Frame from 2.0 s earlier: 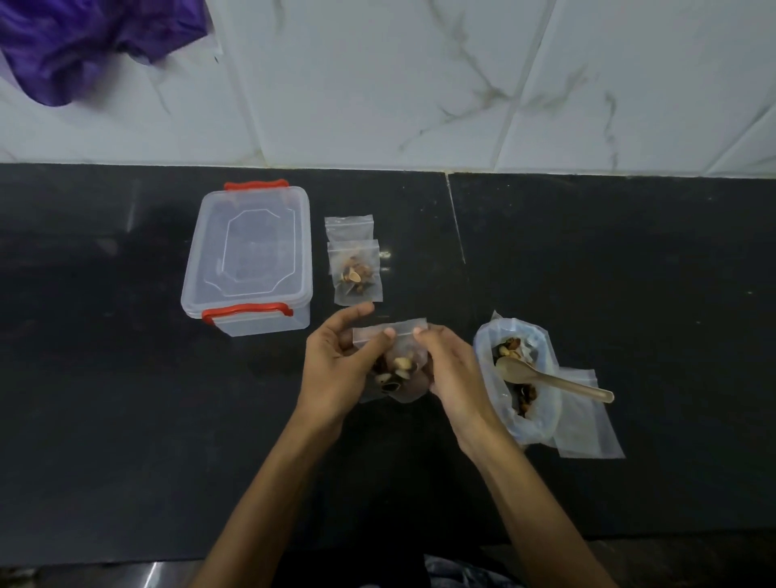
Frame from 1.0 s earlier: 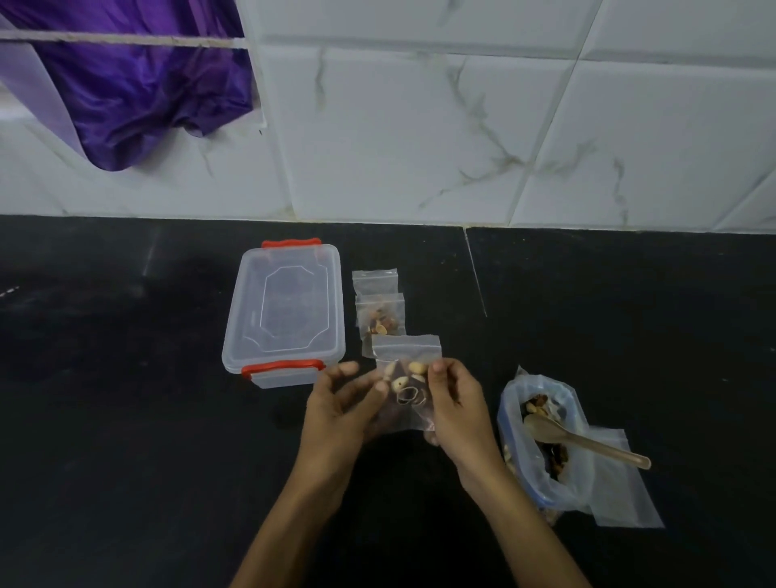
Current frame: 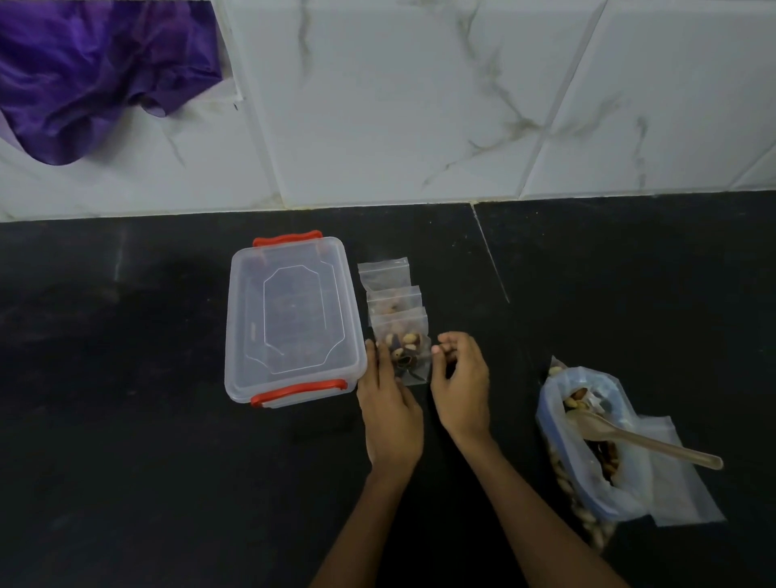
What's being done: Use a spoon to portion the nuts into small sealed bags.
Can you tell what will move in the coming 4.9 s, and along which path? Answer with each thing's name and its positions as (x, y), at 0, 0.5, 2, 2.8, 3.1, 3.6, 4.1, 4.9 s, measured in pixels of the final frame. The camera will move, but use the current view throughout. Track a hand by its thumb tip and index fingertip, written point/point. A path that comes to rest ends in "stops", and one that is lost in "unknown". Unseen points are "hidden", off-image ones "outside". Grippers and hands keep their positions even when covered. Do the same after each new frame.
small clear zip bag: (677, 475) (677, 475) (663, 460) (592, 417) (492, 457) (477, 409) (509, 380) (501, 383)
left hand: (399, 381)/(379, 337) (405, 379)/(378, 338) (504, 419)/(479, 375) (507, 382)/(506, 364) (476, 417)/(480, 424) (483, 379)/(472, 358) (529, 376)/(524, 378) (529, 379)/(539, 398)
right hand: (436, 347)/(436, 338) (442, 348)/(435, 343) (671, 442)/(678, 447) (610, 383)/(610, 364) (516, 396)/(513, 359) (503, 387)/(490, 371) (525, 381)/(521, 376) (513, 389)/(505, 375)

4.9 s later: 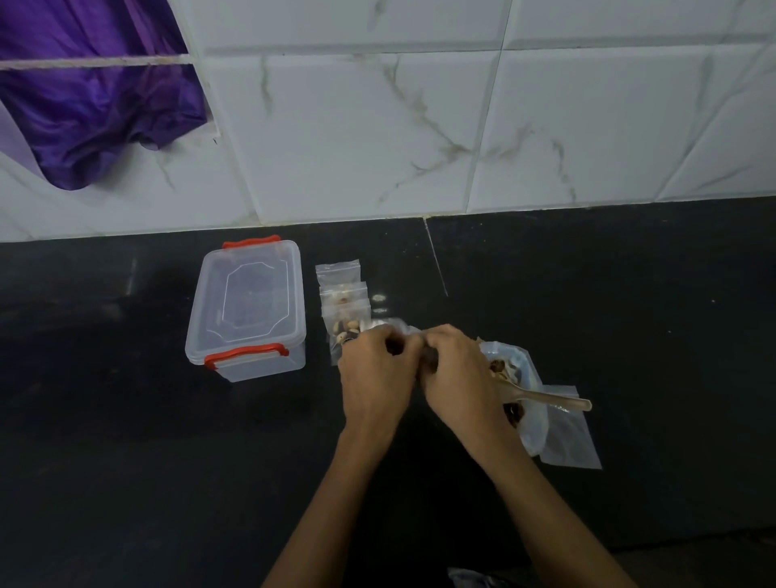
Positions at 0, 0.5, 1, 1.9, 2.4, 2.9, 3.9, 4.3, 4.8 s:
small clear zip bag: (398, 336) (423, 357) (430, 344) (427, 360) (438, 383) (447, 382) (466, 411) (458, 419) (459, 425)
wooden spoon: (538, 396) (538, 396) (538, 396) (538, 396) (538, 396) (532, 395) (519, 387) (525, 395) (526, 415)
left hand: (420, 332)/(421, 342) (433, 388)/(428, 308) (385, 325)/(406, 348) (390, 353)/(406, 368) (473, 431)/(464, 338) (482, 425)/(451, 347) (500, 445)/(476, 379) (494, 459)/(465, 393) (489, 456)/(473, 399)
right hand: (415, 346)/(412, 337) (431, 349)/(419, 351) (447, 353)/(450, 333) (443, 368)/(442, 342) (447, 384)/(444, 372) (544, 389)/(554, 384) (535, 405)/(517, 397) (539, 379)/(533, 386) (534, 379)/(528, 395)

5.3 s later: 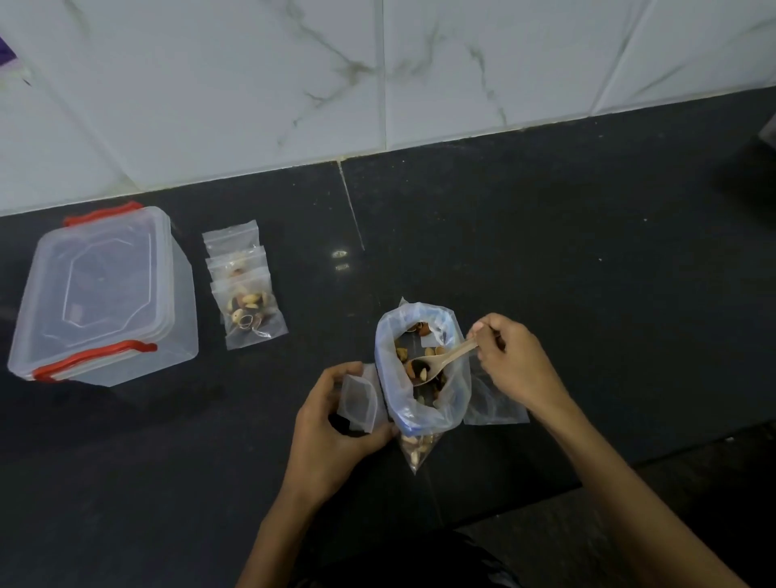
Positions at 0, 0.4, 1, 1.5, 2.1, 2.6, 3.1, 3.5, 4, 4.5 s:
small clear zip bag: (361, 401) (357, 391) (375, 382) (361, 407) (358, 406) (363, 414) (356, 411) (370, 388) (368, 388) (375, 412)
wooden spoon: (446, 358) (468, 346) (387, 354) (436, 329) (429, 354) (436, 374) (452, 348) (421, 322) (413, 333) (426, 331)
left hand: (397, 431)/(370, 368) (407, 423)/(359, 327) (421, 398)/(378, 333) (401, 416)/(374, 366) (391, 410)/(375, 367) (395, 416)/(376, 380) (395, 418)/(371, 361) (412, 394)/(367, 320) (409, 394)/(362, 324) (439, 445)/(393, 359)
right hand: (474, 320)/(464, 335) (507, 311)/(492, 325) (421, 372)/(411, 350) (465, 314)/(455, 324) (449, 319)/(445, 337) (442, 337)/(440, 355) (472, 304)/(466, 324) (458, 271)/(447, 288) (454, 324)/(443, 316) (428, 299)/(421, 309)

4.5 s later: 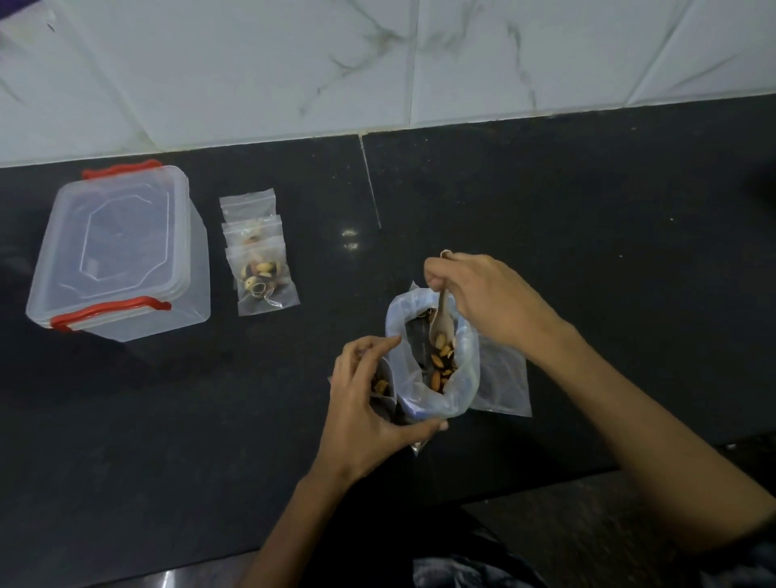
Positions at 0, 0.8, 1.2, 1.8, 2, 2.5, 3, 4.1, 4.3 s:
small clear zip bag: (383, 388) (375, 391) (365, 381) (358, 385) (357, 381) (339, 396) (330, 370) (258, 367) (261, 369)
wooden spoon: (441, 312) (452, 339) (464, 321) (387, 345) (403, 329) (472, 335) (482, 347) stops
left hand: (444, 425)/(405, 337) (436, 428)/(366, 318) (412, 409)/(333, 316) (407, 385)/(306, 306) (392, 389)/(304, 313) (375, 394)/(355, 400) (328, 390)/(335, 365) (247, 333)/(209, 302) (250, 335)/(218, 305)
right hand: (445, 281)/(437, 290) (451, 289)/(450, 308) (480, 276)/(475, 297) (409, 360)/(395, 341) (425, 349)/(416, 329) (455, 344)/(468, 313) (351, 373)/(342, 355) (272, 324)/(257, 323) (273, 322)/(254, 329)

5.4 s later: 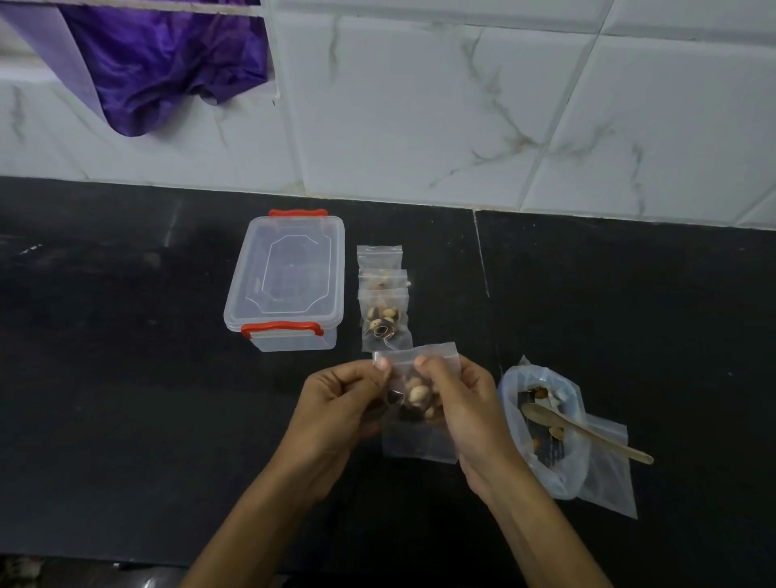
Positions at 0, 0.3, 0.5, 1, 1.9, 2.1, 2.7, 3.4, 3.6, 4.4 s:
small clear zip bag: (416, 400) (413, 400) (407, 390) (408, 376) (409, 360) (403, 356) (392, 333) (390, 329) (389, 329) (384, 315)
left hand: (389, 376)/(406, 381) (401, 360)/(411, 366) (394, 351)/(400, 352) (409, 346)/(383, 314) (377, 322)/(400, 329) (376, 352)/(375, 338) (372, 351)/(383, 316) (370, 353)/(375, 316) (369, 350)/(370, 314) (435, 401)/(415, 359)
right hand: (413, 360)/(408, 365) (419, 352)/(411, 359) (434, 346)/(420, 351) (431, 331)/(414, 338) (425, 325)/(413, 327) (421, 333)/(415, 330) (409, 342)/(407, 332) (413, 341)/(408, 332) (416, 344)/(410, 339) (727, 429)/(745, 419)

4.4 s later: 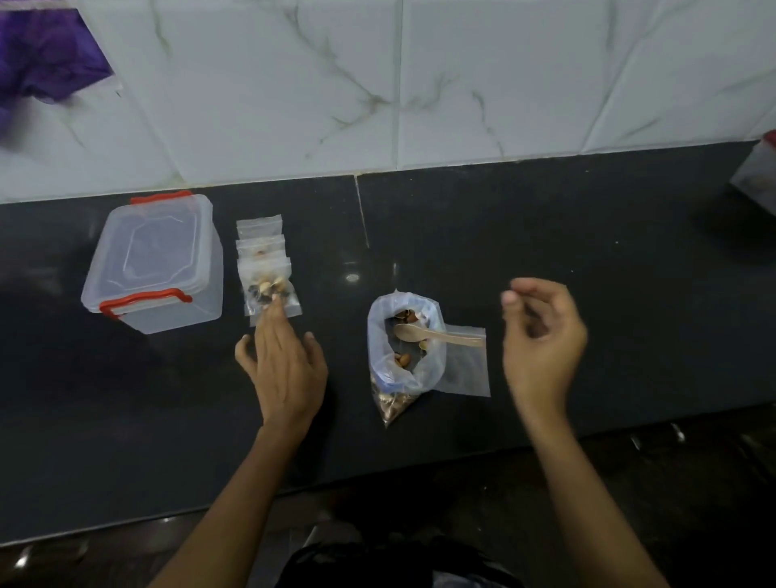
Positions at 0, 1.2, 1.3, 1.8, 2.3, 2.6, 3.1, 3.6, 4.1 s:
empty clear zip bag: (463, 363) (518, 280) (490, 246) (267, 221) (290, 251) (265, 294) (267, 295) (270, 300) (267, 319)
left hand: (305, 338)/(276, 303) (309, 321)/(281, 286) (309, 306)/(280, 277) (269, 222)/(267, 221) (287, 264)/(291, 266) (282, 274)/(276, 278) (278, 283)/(266, 278) (262, 278)/(266, 279) (256, 304)/(267, 296)
right hand: (506, 293)/(513, 280) (541, 261)/(546, 240) (524, 225)/(525, 206) (282, 223)/(292, 224) (274, 284)/(293, 291) (287, 292)/(283, 289) (300, 281)/(285, 288) (309, 307)/(290, 294) (303, 326)/(279, 320)

